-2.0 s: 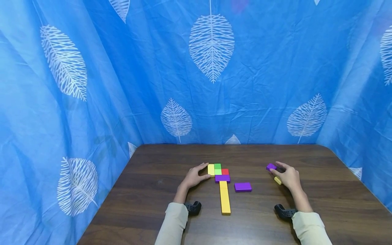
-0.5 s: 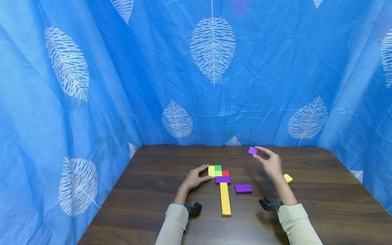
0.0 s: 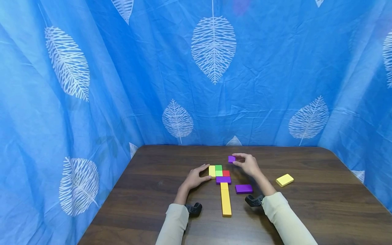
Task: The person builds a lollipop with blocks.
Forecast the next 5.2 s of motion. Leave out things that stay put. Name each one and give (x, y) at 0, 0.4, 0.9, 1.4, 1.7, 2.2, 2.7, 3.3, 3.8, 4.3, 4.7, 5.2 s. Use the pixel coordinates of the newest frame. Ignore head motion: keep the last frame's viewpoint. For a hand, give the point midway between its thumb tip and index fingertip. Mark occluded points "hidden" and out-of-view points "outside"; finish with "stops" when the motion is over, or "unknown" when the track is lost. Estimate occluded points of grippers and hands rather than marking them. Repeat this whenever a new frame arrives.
small purple square block: (232, 159) (228, 165) (226, 167) stops
purple rectangular block: (244, 189) (244, 189) (244, 189) (244, 189) (244, 189) (244, 189) (244, 189) (244, 189) (246, 187) (234, 159) (225, 155) (222, 161)
right hand: (235, 159) (230, 165) (228, 167) (228, 168) (228, 167) (239, 171) (250, 182) (250, 189) (252, 187) (239, 159) (230, 155) (227, 160)

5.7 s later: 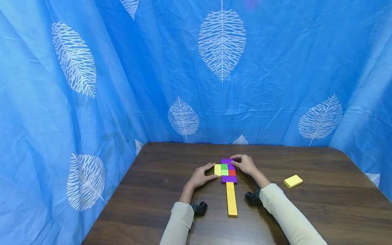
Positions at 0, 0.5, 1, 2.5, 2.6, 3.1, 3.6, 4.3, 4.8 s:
yellow rectangular block: (293, 181) (293, 181) (293, 181) (293, 181) (293, 181) (288, 181) (267, 169) (242, 169) (240, 170)
right hand: (233, 160) (233, 161) (234, 160) (297, 182) (297, 183) (292, 183) (271, 170) (244, 169) (242, 171)

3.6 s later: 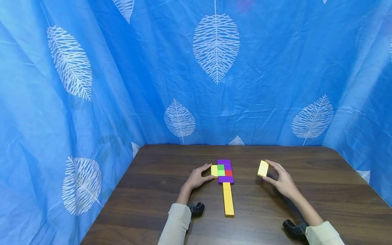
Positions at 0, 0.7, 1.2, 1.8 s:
yellow rectangular block: (263, 169) (238, 169) (237, 170) hidden
right hand: (266, 169) (240, 169) (239, 171) unknown

